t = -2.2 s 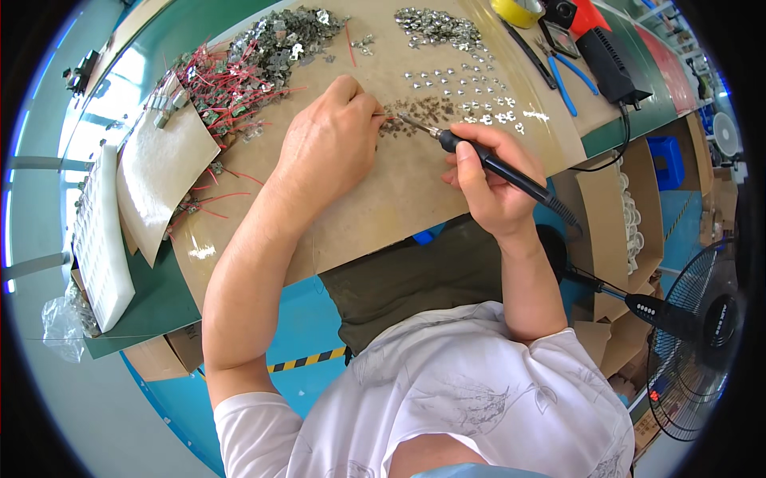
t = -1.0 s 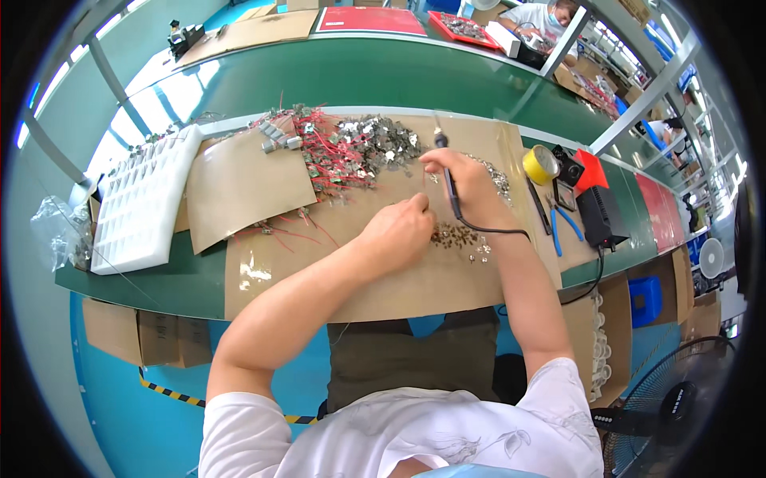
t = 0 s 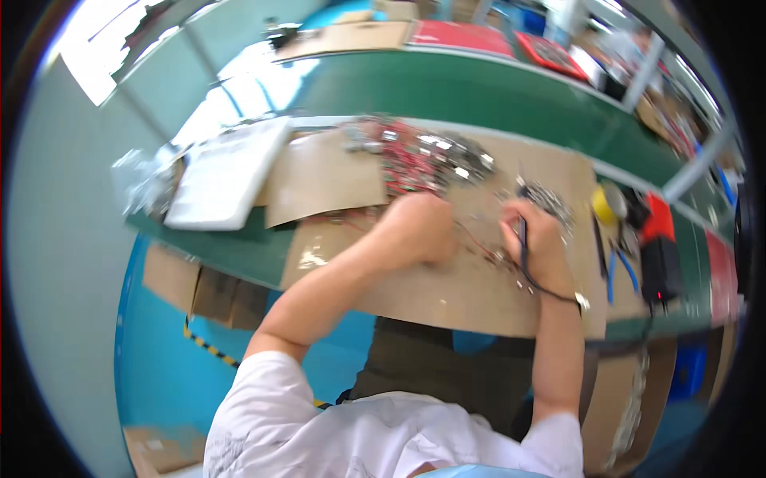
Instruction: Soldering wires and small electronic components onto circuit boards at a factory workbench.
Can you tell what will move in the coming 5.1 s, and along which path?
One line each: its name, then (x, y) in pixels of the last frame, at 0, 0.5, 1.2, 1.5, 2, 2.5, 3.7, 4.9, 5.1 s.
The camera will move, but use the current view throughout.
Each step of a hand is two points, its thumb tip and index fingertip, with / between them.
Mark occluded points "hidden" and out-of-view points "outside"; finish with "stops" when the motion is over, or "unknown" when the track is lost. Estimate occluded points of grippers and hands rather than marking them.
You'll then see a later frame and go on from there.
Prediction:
black soldering iron: (523, 229) (534, 212) (518, 221) (513, 224) (475, 219) (499, 208) (479, 236) (533, 297) (531, 295)
thin solder wire: (331, 219) (195, 236) (235, 234) (237, 252) hidden hidden hidden (469, 249) (470, 249)
left hand: (448, 241)/(423, 234) (378, 168)/(372, 169) (246, 113)/(231, 131) (274, 116)/(265, 118) (322, 150)/(315, 141) (343, 157)/(346, 149) (432, 175)/(426, 182) (459, 239)/(456, 234) (458, 241)/(455, 238)
right hand: (504, 222)/(504, 207) (514, 207)/(516, 193) (503, 216)/(503, 204) (500, 226)/(497, 212) (481, 232)/(468, 218) (496, 226)/(492, 201) (480, 250)/(468, 233) (520, 282)/(518, 270) (518, 281)/(516, 269)

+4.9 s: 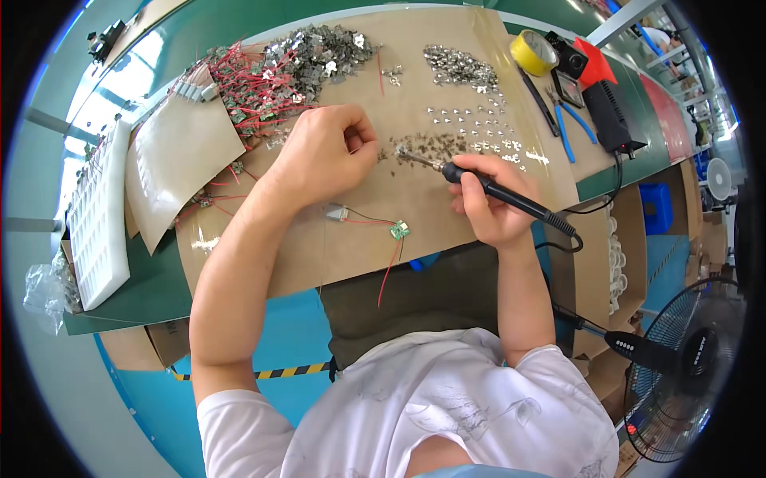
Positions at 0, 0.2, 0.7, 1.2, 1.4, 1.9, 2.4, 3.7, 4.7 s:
black soldering iron: (491, 188) (487, 185) (484, 181) (484, 183) (485, 182) (490, 186) (428, 237) (440, 181) (497, 177)
small circuit board with red wires and motor: (399, 229) (399, 229) (399, 229) (399, 229) (399, 229) (399, 229) (399, 229) (384, 169) (384, 172)
left hand: (368, 146)/(362, 142) (368, 150)/(363, 148) (367, 149)/(365, 147) (370, 152)/(365, 147) (371, 152)/(366, 148) (375, 151)/(366, 146) (335, 94)/(340, 90) (372, 177)/(377, 165) (368, 150)/(365, 150)
right hand: (467, 174)/(459, 159) (464, 172)/(456, 158) (460, 168)/(452, 155) (460, 170)/(451, 157) (460, 169)/(452, 156) (466, 171)/(455, 158) (399, 237)/(411, 209) (408, 174)/(419, 127) (476, 167)/(462, 147)

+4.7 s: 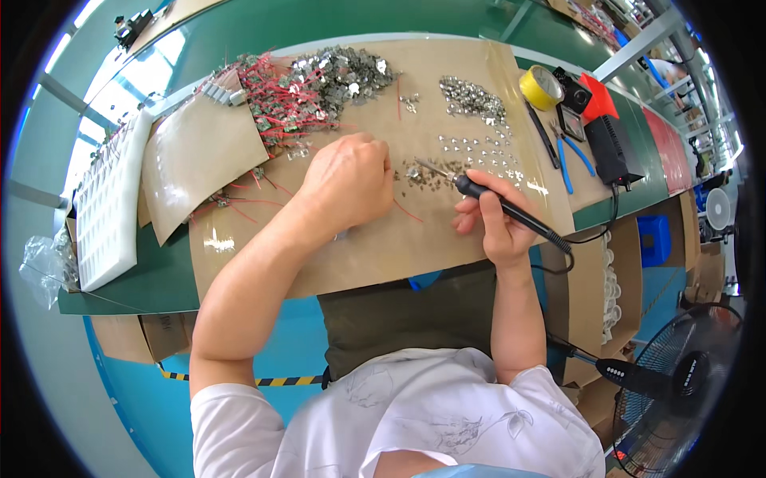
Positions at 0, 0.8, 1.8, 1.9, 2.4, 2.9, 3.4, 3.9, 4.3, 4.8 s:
black soldering iron: (498, 202) (485, 214) (482, 212) (482, 212) (491, 209) (515, 212) (486, 208) (491, 209) (468, 202) (469, 203)
right hand: (479, 192)/(467, 172) (470, 200)/(459, 187) (465, 197)/(455, 184) (465, 197)/(455, 184) (477, 195)/(467, 179) (495, 190)/(497, 171) (468, 195)/(466, 176) (468, 193)/(467, 176) (447, 186)/(445, 169) (448, 185)/(446, 168)

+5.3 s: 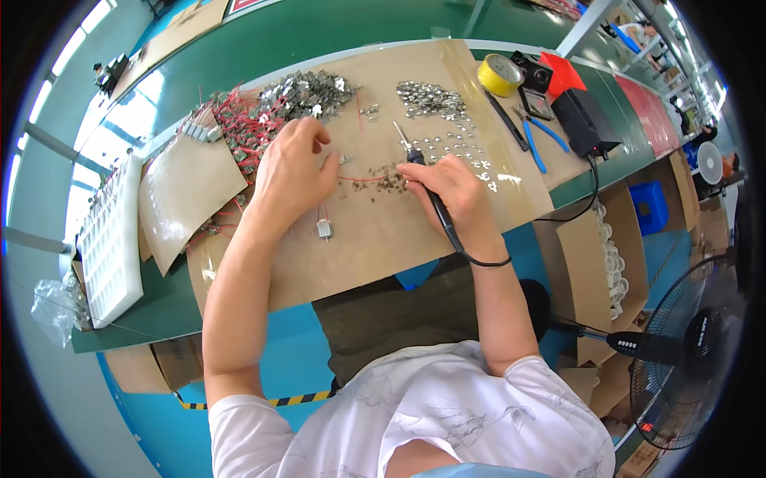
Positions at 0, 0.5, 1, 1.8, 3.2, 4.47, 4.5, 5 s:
black soldering iron: (433, 196) (478, 205) (479, 217) stops
small circuit board with red wires and motor: (332, 177) (333, 185) (377, 176) (382, 180) (369, 172) (380, 174) stops
left hand: (329, 151)/(322, 144) (375, 121)/(367, 121) (382, 176)/(378, 174) (384, 181)/(380, 177) (369, 175)/(366, 167) (380, 181)/(376, 177) stops
right hand: (415, 184)/(407, 170) (449, 196)/(454, 169) (457, 202)/(453, 190) stops

